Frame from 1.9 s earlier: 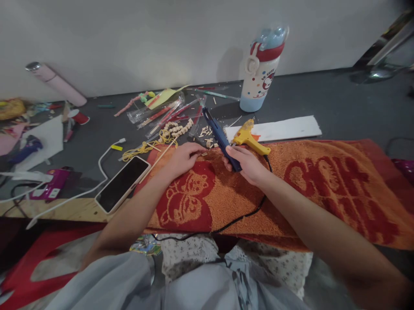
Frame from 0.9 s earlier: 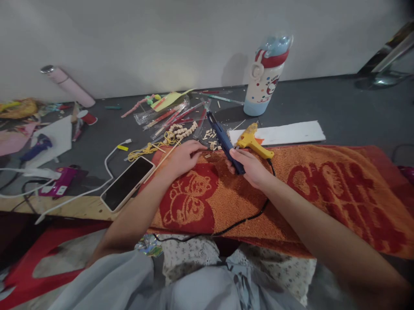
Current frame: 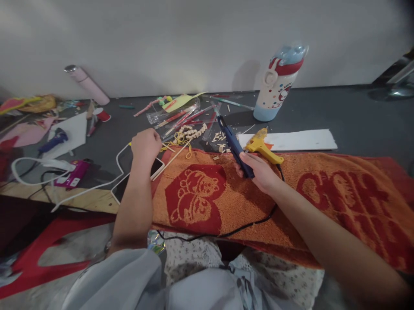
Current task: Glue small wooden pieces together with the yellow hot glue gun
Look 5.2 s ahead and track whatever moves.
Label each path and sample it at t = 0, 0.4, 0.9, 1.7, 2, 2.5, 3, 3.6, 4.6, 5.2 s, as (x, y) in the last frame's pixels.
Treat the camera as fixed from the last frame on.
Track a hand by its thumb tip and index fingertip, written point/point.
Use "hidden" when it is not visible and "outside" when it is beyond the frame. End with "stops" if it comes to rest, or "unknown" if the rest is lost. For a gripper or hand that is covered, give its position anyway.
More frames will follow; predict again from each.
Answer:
short thin wooden stick: hidden hidden hidden hidden hidden (194, 110) (206, 133) (208, 142) (205, 148) (207, 151)
left hand: (160, 136)/(160, 139) (174, 147)/(167, 150) (169, 145)/(166, 148) (190, 112)/(189, 119) (189, 115)/(186, 123) (191, 121)/(192, 120) (201, 146)/(203, 145) (205, 149)/(204, 150) (201, 149)/(199, 152) (206, 151)/(203, 154)

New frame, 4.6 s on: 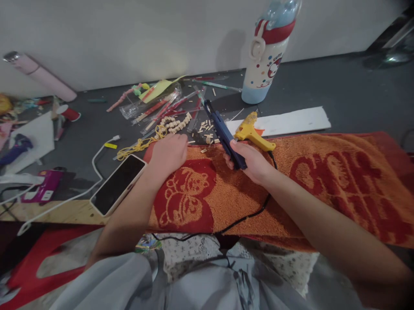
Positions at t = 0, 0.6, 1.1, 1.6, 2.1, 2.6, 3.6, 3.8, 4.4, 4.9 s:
short thin wooden stick: (190, 142) (193, 145) (194, 143) (193, 144) (197, 148) (198, 149) stops
left hand: (186, 144)/(184, 147) (191, 145)/(189, 148) (191, 145)/(189, 147) (190, 145)/(189, 146) (196, 148)/(196, 150) (198, 149)/(198, 152) stops

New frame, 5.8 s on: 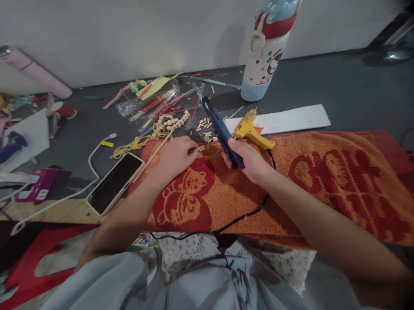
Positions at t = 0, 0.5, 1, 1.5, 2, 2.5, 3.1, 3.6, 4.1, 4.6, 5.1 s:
blue-handled cutting pliers: (223, 133) (223, 134) (223, 134) (223, 134) (212, 141) (205, 145) stops
short thin wooden stick: (197, 148) (197, 148) (197, 149) (196, 149) (179, 122) (175, 123) stops
left hand: (197, 149)/(197, 152) (196, 149)/(197, 152) (197, 150)/(197, 153) (196, 150)/(196, 152) (178, 128)/(179, 130) (175, 126)/(176, 127) (176, 126)/(175, 126) (180, 126)/(177, 127) (180, 126)/(180, 128) (179, 126)/(162, 129) (182, 128)/(160, 132)
right hand: (225, 137)/(224, 150) (225, 137)/(224, 151) (225, 138)/(224, 151) (225, 137)/(225, 151) (216, 158)/(215, 150) (211, 167)/(213, 148) (211, 167)/(215, 149) (210, 169)/(215, 147) (210, 168)/(215, 147) (212, 166)/(214, 147) (215, 161)/(213, 147)

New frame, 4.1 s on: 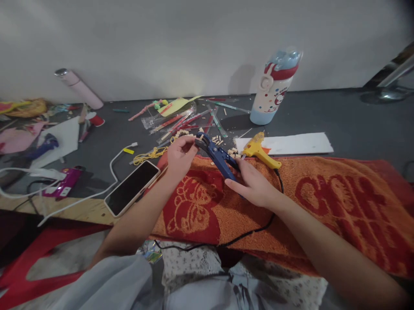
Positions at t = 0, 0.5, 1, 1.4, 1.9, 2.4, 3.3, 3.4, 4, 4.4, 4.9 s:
blue-handled cutting pliers: (220, 159) (220, 159) (220, 158) (220, 157) (220, 157) (221, 157) (221, 156) (221, 156) (222, 156) (237, 149) (234, 150)
short thin wooden stick: (197, 139) (196, 138) (197, 141) (197, 141) (197, 142) (199, 142) (199, 141) (200, 140) (201, 141) (206, 144) (208, 159)
left hand: (201, 142)/(200, 143) (201, 142)/(185, 143) (202, 143)/(183, 145) (201, 145)/(184, 148) (204, 144)/(185, 146) (205, 145)/(188, 145) (204, 144)/(191, 144) (204, 143)/(197, 144) (200, 146)/(202, 153) (205, 148)/(204, 151) (203, 162)/(207, 163)
right hand: (224, 180)/(227, 162) (226, 178)/(226, 162) (228, 175)/(225, 162) (230, 173)/(225, 161) (230, 173)/(223, 163) (230, 173)/(224, 162) (230, 171)/(224, 164) (231, 171)/(225, 163) (230, 172)/(224, 161) (239, 161)/(236, 165) (237, 161)/(240, 169)

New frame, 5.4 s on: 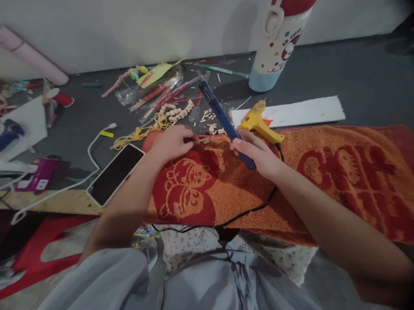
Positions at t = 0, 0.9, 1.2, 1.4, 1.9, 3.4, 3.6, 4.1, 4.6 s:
blue-handled cutting pliers: (226, 124) (225, 127) (224, 128) (224, 128) (226, 128) (212, 136) stops
short thin wooden stick: (199, 139) (198, 142) (197, 143) (197, 143) (187, 114) (189, 119) stops
left hand: (194, 143)/(198, 144) (194, 144)/(197, 145) (194, 144)/(197, 146) (194, 145)/(197, 145) (184, 121)/(185, 122) (185, 122)/(185, 125) (184, 123)/(184, 127) stops
right hand: (230, 138)/(234, 149) (229, 141)/(232, 147) (228, 142)/(231, 147) (228, 142)/(229, 145) (229, 142)/(226, 143) (222, 152)/(216, 139) stops

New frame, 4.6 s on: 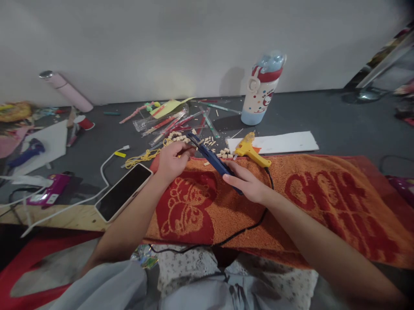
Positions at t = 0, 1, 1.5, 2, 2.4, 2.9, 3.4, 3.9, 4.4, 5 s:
blue-handled cutting pliers: (213, 160) (225, 145) (224, 146) (225, 147) (215, 154) (212, 159) (212, 160) (215, 159) stops
short thin wooden stick: (195, 146) (212, 123) (210, 125) (210, 124) (196, 133) (191, 140) (191, 141) (196, 141) (193, 143) (193, 146)
left hand: (191, 150)/(192, 153) (239, 152)/(234, 148) (237, 154)/(232, 150) (226, 145)/(220, 142) (198, 136)/(198, 133) (197, 142)/(198, 142) (197, 143)/(196, 143) (198, 144)/(198, 148) (196, 149)/(195, 157) (195, 148)/(196, 158)
right hand: (222, 175)/(214, 163) (232, 163)/(220, 153) (231, 164)/(220, 157) (229, 161)/(222, 160) (222, 167)/(216, 161) (219, 174)/(213, 163) (219, 176)/(213, 164) (220, 173)/(215, 162) (220, 177)/(217, 161) (223, 177)/(218, 161)

